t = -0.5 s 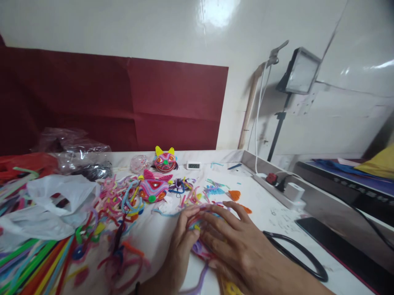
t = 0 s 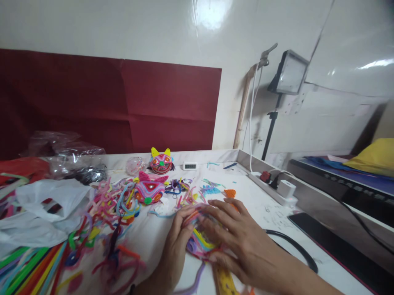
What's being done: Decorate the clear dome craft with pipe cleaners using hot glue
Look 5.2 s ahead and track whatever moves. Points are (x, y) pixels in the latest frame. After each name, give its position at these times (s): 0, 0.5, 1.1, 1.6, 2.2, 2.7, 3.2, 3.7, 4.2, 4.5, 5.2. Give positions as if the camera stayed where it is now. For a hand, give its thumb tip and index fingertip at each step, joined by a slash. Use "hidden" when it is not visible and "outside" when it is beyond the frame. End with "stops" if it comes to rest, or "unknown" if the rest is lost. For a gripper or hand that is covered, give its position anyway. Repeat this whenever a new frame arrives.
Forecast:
clear dome decorated with pipe cleaners: (200, 235) (203, 235) (203, 232) (203, 232) (205, 231) (205, 230) (203, 223) (191, 216) (191, 230) (191, 233) (191, 235)
left hand: (191, 222)/(194, 212) (191, 221)/(196, 208) (207, 247)/(200, 208) (204, 254)/(199, 206) (205, 245)/(202, 205) (208, 243)/(202, 205) (209, 236)/(193, 200) (197, 221)/(180, 191) (198, 245)/(181, 205) (200, 250)/(182, 205) (195, 262)/(179, 207)
right hand: (208, 255)/(197, 224) (210, 251)/(200, 221) (211, 247)/(200, 219) (210, 248)/(200, 217) (217, 245)/(204, 218) (220, 238)/(203, 216) (250, 208)/(235, 194) (253, 202)/(242, 198) (250, 206)/(242, 201) (233, 195)/(231, 188) (229, 192)/(228, 189)

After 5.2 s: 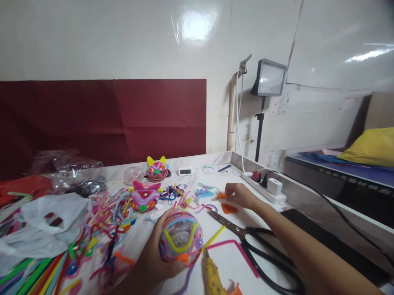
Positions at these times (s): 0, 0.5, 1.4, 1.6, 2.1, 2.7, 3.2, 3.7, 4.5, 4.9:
orange pipe cleaner ear: (220, 197) (200, 208) (193, 211) (191, 210) stops
left hand: (184, 262)/(171, 212) (183, 264)/(172, 213) (183, 260)/(173, 211) (182, 260)/(173, 212) (182, 259)/(173, 213) (181, 263)/(171, 213) (179, 265)/(171, 214) (180, 264)/(171, 213) (169, 220)/(176, 210) (182, 210)/(183, 214)
right hand: (221, 194)/(221, 192) (202, 207)/(206, 207) (194, 210)/(189, 206) (194, 209)/(189, 205) (192, 213)/(187, 202) (191, 214)/(185, 206) (192, 212)/(184, 199) (195, 211)/(185, 196) (194, 211)/(185, 204) (193, 212)/(183, 204)

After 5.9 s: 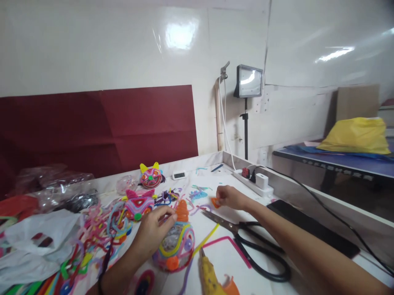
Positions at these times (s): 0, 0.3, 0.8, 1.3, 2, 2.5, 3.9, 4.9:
orange pipe cleaner ear: (215, 202) (179, 193) (159, 209) (159, 213) (157, 216) (147, 221) (133, 230) (135, 227)
left hand: (176, 215)/(177, 221) (176, 217)/(178, 222) (176, 217)/(178, 222) (171, 214)/(172, 216) (161, 212)/(160, 208) (158, 225)/(152, 217) (158, 229)/(154, 232) (159, 227)/(156, 231)
right hand: (210, 196)/(209, 194) (183, 191)/(185, 188) (168, 201)/(170, 199) (168, 207)/(167, 205) (171, 214)/(171, 201) (177, 219)/(173, 202) (178, 222)/(177, 200) (179, 211)/(180, 199)

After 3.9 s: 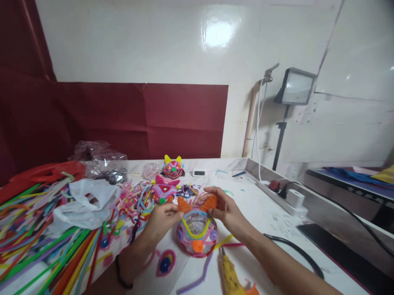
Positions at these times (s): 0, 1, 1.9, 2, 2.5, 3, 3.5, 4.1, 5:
orange pipe cleaner ear: (209, 203) (210, 203) (210, 204) (210, 204) (212, 204) (212, 204) (212, 204) (211, 206) (227, 220)
right hand: (207, 213)/(207, 193) (209, 203)/(208, 193) (211, 203)/(212, 191) (210, 205)/(211, 192) (205, 208)/(206, 200) (205, 209)/(206, 200) (207, 210)/(206, 198) (211, 210)/(208, 196) (256, 245)/(244, 246)

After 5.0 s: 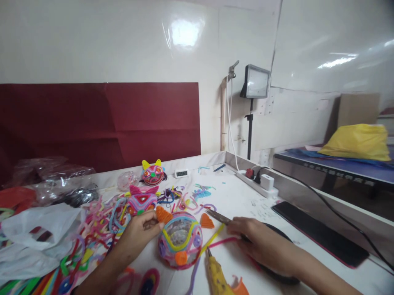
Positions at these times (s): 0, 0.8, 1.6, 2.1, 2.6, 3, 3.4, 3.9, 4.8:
yellow hot glue gun: (220, 280) (220, 280) (223, 239) (225, 216) (217, 208) (217, 208) (219, 208) stops

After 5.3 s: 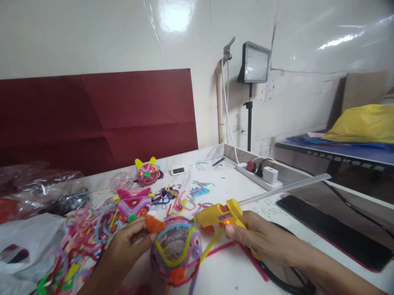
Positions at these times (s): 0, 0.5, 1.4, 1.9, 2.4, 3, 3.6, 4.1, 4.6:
orange pipe cleaner ear: (208, 229) (208, 229) (208, 229) (208, 229) (208, 229) (199, 208) (185, 217) stops
yellow hot glue gun: (222, 216) (215, 216) (225, 219) (238, 254) (231, 275) (230, 272) stops
left hand: (157, 233)/(162, 226) (158, 233)/(163, 226) (157, 233)/(162, 226) (156, 235)/(163, 229) (156, 235)/(162, 228) (157, 234)/(160, 236) (157, 235)/(160, 237) (157, 235)/(160, 236) (158, 235)/(163, 231)
right hand: (224, 226)/(234, 241) (215, 227)/(232, 240) (227, 230)/(233, 245) (246, 257)/(241, 254) (229, 244)/(224, 249) (200, 213)/(199, 213) (194, 220)/(189, 221) (193, 220)/(188, 222) (192, 221)/(189, 225)

